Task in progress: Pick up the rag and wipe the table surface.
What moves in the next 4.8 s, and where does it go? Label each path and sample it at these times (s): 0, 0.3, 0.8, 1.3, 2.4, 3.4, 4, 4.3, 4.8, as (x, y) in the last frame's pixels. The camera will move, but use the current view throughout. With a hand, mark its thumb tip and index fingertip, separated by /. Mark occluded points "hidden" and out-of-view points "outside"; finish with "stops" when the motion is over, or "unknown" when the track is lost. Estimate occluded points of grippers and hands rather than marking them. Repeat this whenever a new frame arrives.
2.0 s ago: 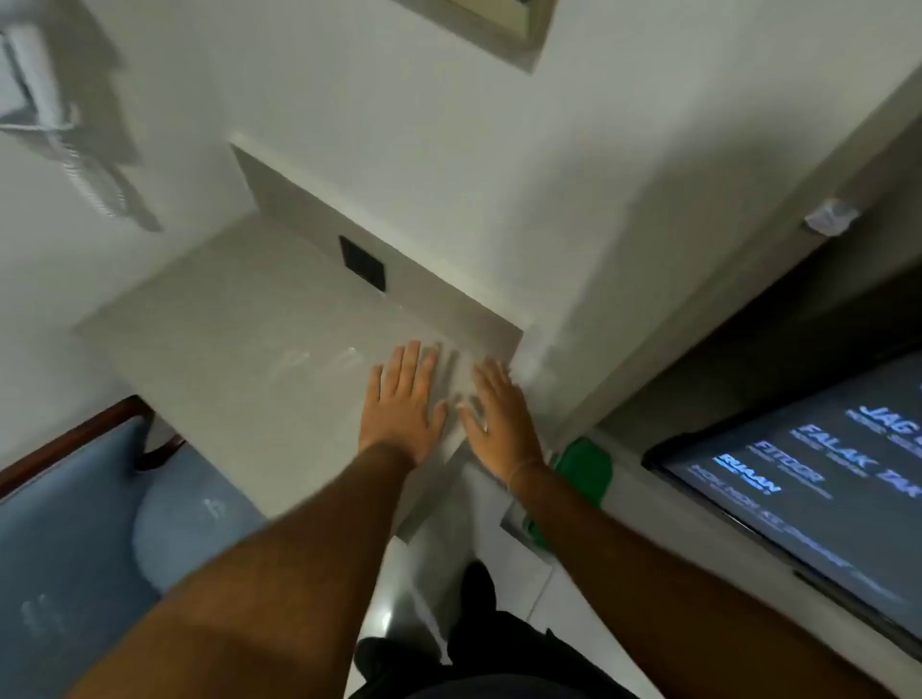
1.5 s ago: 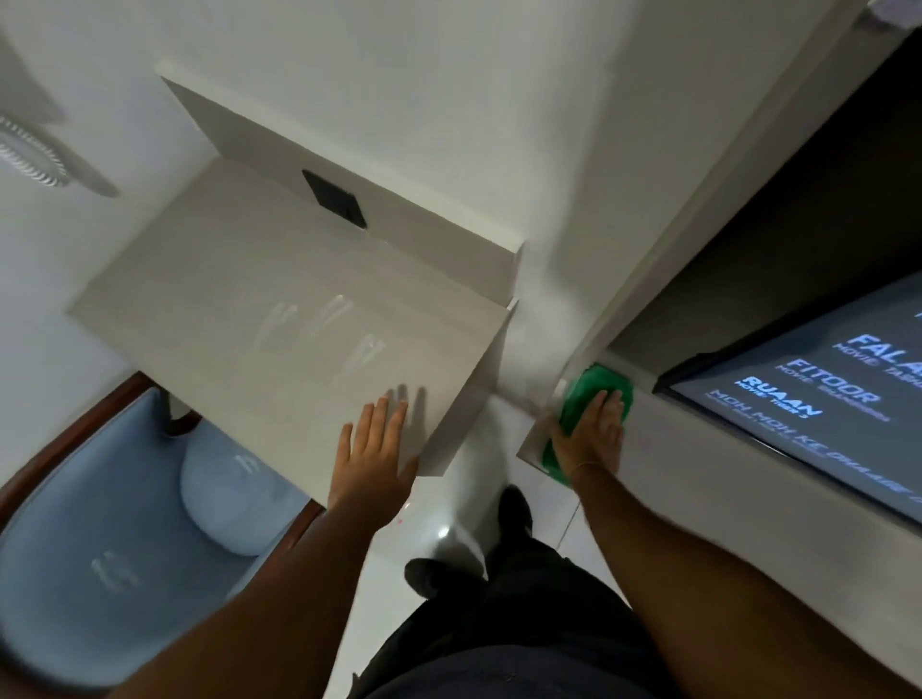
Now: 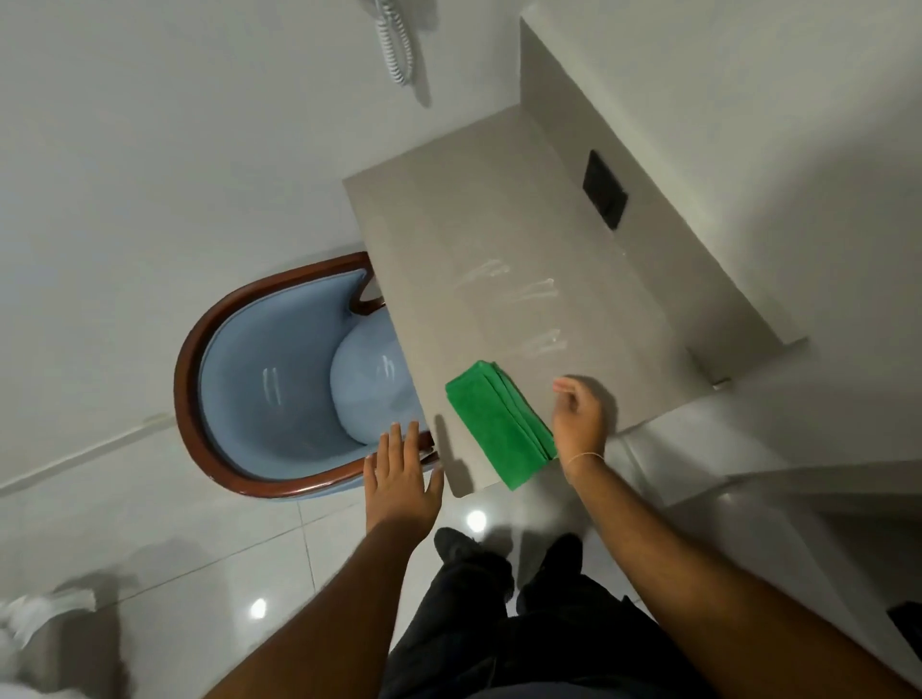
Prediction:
green rag: (501, 422) (496, 408) (438, 409) (631, 310) (590, 282) (557, 230) (606, 307) (547, 200) (418, 210)
left hand: (436, 461)/(407, 420) (429, 448)/(402, 423) (421, 440)/(399, 422) (451, 404)/(425, 383) (425, 366)/(399, 350) (419, 326)/(395, 311) (412, 301)/(385, 286) stops
right hand: (560, 398)/(550, 385) (463, 440)/(463, 399) (418, 438)/(404, 410) (611, 328)/(621, 299) (570, 297)/(584, 274) (548, 244)/(553, 222) (590, 331)/(605, 303) (531, 221)/(546, 198) (407, 237)/(406, 213)

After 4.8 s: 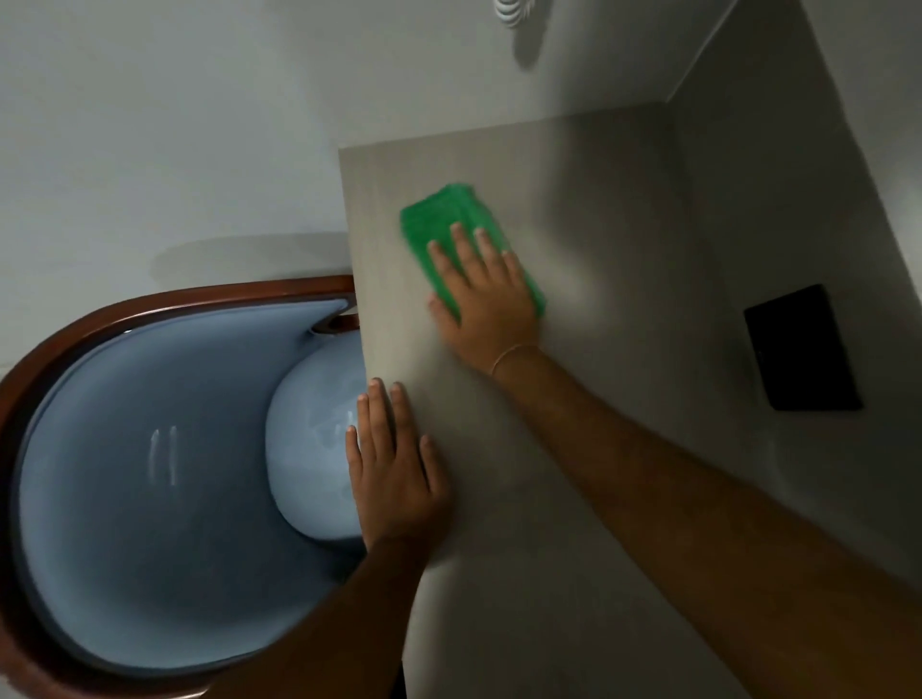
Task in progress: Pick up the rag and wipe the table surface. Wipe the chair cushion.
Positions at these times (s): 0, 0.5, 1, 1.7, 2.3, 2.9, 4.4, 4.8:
green rag: (467, 257) (496, 459) (487, 384) (172, 440) (195, 569) (210, 500) (385, 442) (323, 460)
left hand: (421, 439)/(388, 390) (420, 440)/(388, 390) (419, 447)/(386, 395) (20, 540)/outside (31, 558)/outside (26, 563)/outside (47, 562)/outside (256, 589)/(223, 534)
right hand: (436, 303)/(443, 254) (474, 514)/(478, 453) (470, 409)/(471, 367) (166, 429)/(196, 397) (177, 587)/(188, 540) (168, 494)/(221, 467) (372, 443)/(402, 425) (309, 486)/(302, 456)

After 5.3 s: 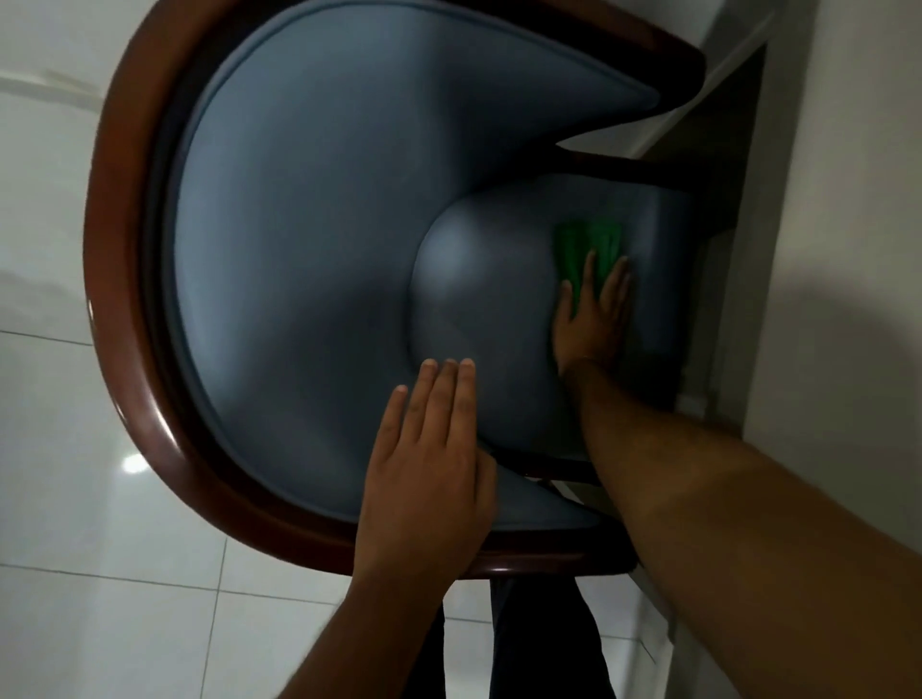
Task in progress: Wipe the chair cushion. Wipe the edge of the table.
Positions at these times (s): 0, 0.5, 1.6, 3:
green rag: (589, 271) (454, 358) (474, 297) outside
left hand: (475, 443)/(461, 365) (476, 449)/(461, 364) (459, 456)/(450, 366) outside
right hand: (566, 288)/(592, 262) (452, 404)/(439, 356) (471, 318)/(497, 298) outside

